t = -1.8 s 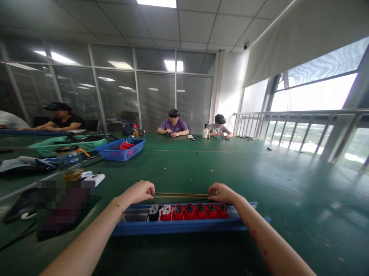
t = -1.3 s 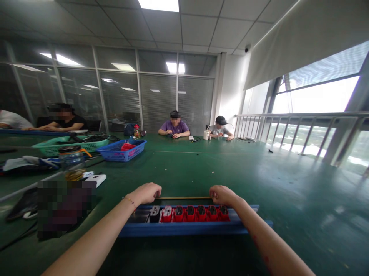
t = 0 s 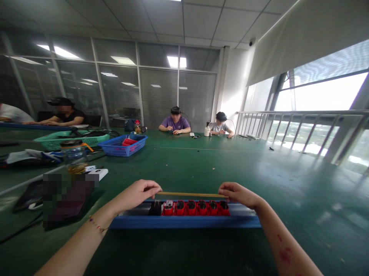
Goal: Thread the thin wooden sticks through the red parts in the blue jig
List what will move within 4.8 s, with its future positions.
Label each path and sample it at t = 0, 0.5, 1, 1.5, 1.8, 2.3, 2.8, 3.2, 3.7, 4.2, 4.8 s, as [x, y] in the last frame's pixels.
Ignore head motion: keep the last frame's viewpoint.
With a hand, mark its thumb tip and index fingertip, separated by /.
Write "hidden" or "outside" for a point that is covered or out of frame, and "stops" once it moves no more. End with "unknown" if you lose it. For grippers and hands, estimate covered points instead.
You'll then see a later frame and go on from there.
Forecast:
thin wooden stick: [190, 193] [189, 198] [189, 201] [185, 200] [187, 199] [182, 186] [177, 183] [184, 191] stops
thin wooden stick: [190, 194] [189, 200] [189, 202] [185, 203] [186, 202] [185, 203] [186, 202] [193, 195] [201, 190] [186, 193] [184, 194]
thin wooden stick: [190, 195] [189, 201] [189, 204] [186, 204] [187, 204] [185, 204] [185, 204] [185, 204] [185, 204] [186, 203] [189, 199]
left hand: [160, 189]/[161, 193] [159, 195]/[157, 198] [158, 199]/[156, 200] [152, 199]/[146, 206] [151, 198]/[149, 202] [144, 176]/[147, 171] [144, 179]/[145, 180] [154, 191]/[154, 192] [153, 193]/[154, 193] [155, 197]/[153, 198] [151, 194]/[153, 197]
right hand: [220, 192]/[220, 196] [222, 200]/[223, 200] [222, 203]/[223, 201] [222, 200]/[225, 202] [223, 201]/[226, 203] [223, 201]/[225, 202] [226, 204]/[229, 207] [227, 187]/[229, 193] [233, 179]/[233, 187] [213, 194]/[217, 193] [215, 193]/[213, 192]

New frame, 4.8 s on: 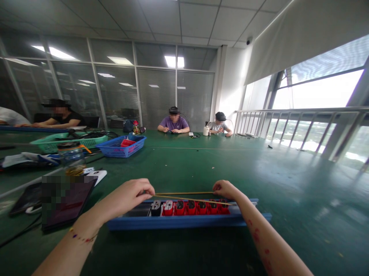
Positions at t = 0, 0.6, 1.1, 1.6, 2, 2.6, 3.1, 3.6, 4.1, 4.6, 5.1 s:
thin wooden stick: [184, 192] [186, 193] [187, 193] [187, 187] [188, 186] [189, 200] [187, 201] [190, 195] [179, 175] [186, 191] [185, 193]
thin wooden stick: [184, 194] [186, 193] [187, 194] [187, 188] [188, 188] [189, 202] [187, 202] [188, 202] [189, 202] [198, 193] [204, 187]
thin wooden stick: [190, 199] [186, 194] [187, 195] [187, 188] [188, 189] [189, 204] [187, 204] stops
left hand: [151, 194]/[153, 198] [155, 191]/[156, 194] [155, 195]/[160, 193] [155, 189]/[157, 190] [157, 184]/[159, 184] [155, 201]/[155, 201] [154, 200]/[149, 206] [158, 187]/[155, 192] [148, 167]/[147, 173] [158, 189]/[155, 191] [155, 194]/[154, 195]
right hand: [215, 193]/[214, 191] [218, 188]/[216, 189] [220, 193]/[215, 193] [220, 189]/[217, 188] [225, 190]/[222, 188] [225, 201]/[224, 200] [225, 200]/[224, 199] [225, 193]/[223, 194] [230, 201]/[231, 204] [232, 183]/[234, 189] [242, 172]/[241, 177]

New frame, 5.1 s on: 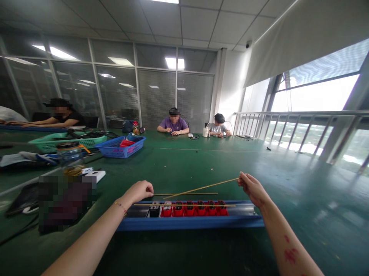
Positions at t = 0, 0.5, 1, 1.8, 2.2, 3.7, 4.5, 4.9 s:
thin wooden stick: [184, 194] [183, 194] [183, 194] [183, 194] [183, 194] [188, 197] stops
thin wooden stick: [203, 188] [191, 192] [184, 196] [182, 196] [183, 195] [188, 199] [186, 203] [186, 202]
thin wooden stick: [185, 205] [185, 205] [186, 205] [184, 193] [183, 196] [188, 200] [186, 205] [185, 205]
left hand: [154, 194]/[153, 195] [153, 186]/[153, 188] [156, 205]/[156, 203] [150, 191]/[150, 191] [154, 197]/[156, 196] [157, 197]/[156, 199] [153, 200]/[151, 204] [153, 195]/[152, 197]
right hand: [241, 174]/[240, 178] [223, 184]/[225, 186] [212, 195]/[214, 194] [215, 192]/[213, 192] [212, 197]/[211, 194] [223, 198]/[222, 197] [222, 200]/[222, 201] [222, 201]/[222, 201]

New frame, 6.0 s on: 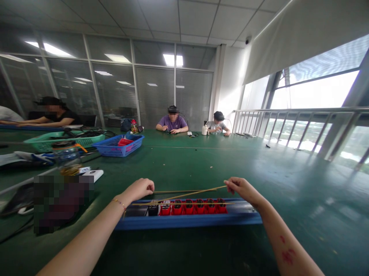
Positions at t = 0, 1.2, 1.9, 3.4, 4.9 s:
thin wooden stick: [184, 191] [182, 191] [182, 191] [188, 192] [187, 199]
thin wooden stick: [193, 193] [182, 192] [181, 194] [188, 193] [187, 201]
thin wooden stick: [183, 203] [184, 203] [182, 192] [188, 195] [187, 203]
left hand: [154, 192]/[154, 193] [150, 204]/[150, 206] [148, 190]/[148, 193] [156, 189]/[155, 194] [152, 199]/[151, 202]
right hand: [226, 182]/[230, 191] [211, 191]/[214, 192] [211, 189]/[210, 186] [224, 189]/[221, 192] [223, 199]/[222, 199]

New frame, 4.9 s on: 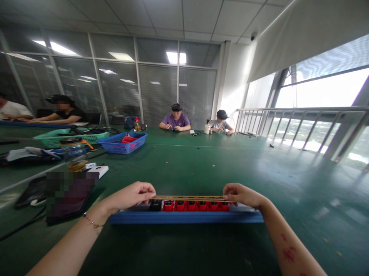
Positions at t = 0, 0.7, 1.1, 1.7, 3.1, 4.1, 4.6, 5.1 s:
thin wooden stick: [190, 196] [189, 196] [187, 195] [174, 179] [186, 188] [183, 187] stops
thin wooden stick: [190, 198] [189, 198] [188, 198] [188, 199] [209, 182] [184, 188] stops
left hand: [155, 195]/[155, 199] [156, 194]/[151, 202] [152, 193]/[150, 195] [137, 169]/[138, 167] [157, 187]/[158, 188] [157, 186]/[158, 188] [152, 177]/[152, 179] [151, 199]/[150, 202]
right hand: [226, 198]/[224, 197] [225, 199]/[223, 197] [225, 199]/[223, 197] [227, 201]/[223, 197] [246, 171]/[245, 178] [214, 187]/[213, 188] stops

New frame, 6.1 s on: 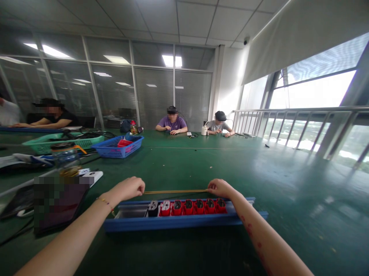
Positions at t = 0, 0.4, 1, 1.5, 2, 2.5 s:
thin wooden stick: [176, 191] [180, 191] [182, 191] [186, 186] [185, 198] [185, 201]
thin wooden stick: [176, 192] [180, 192] [182, 192] [187, 187] [186, 199] [186, 202]
thin wooden stick: [176, 192] [180, 193] [182, 192] [187, 188] [186, 200] [186, 203]
left hand: [141, 193]/[142, 196] [149, 192]/[152, 192] [147, 193]/[151, 194] [153, 188]/[157, 189] [152, 196]/[152, 199] [152, 201]/[152, 202]
right hand: [208, 190]/[209, 190] [211, 191]/[208, 191] [215, 193]/[210, 192] [219, 187]/[218, 187] [222, 196]/[219, 194] [221, 200]/[218, 198]

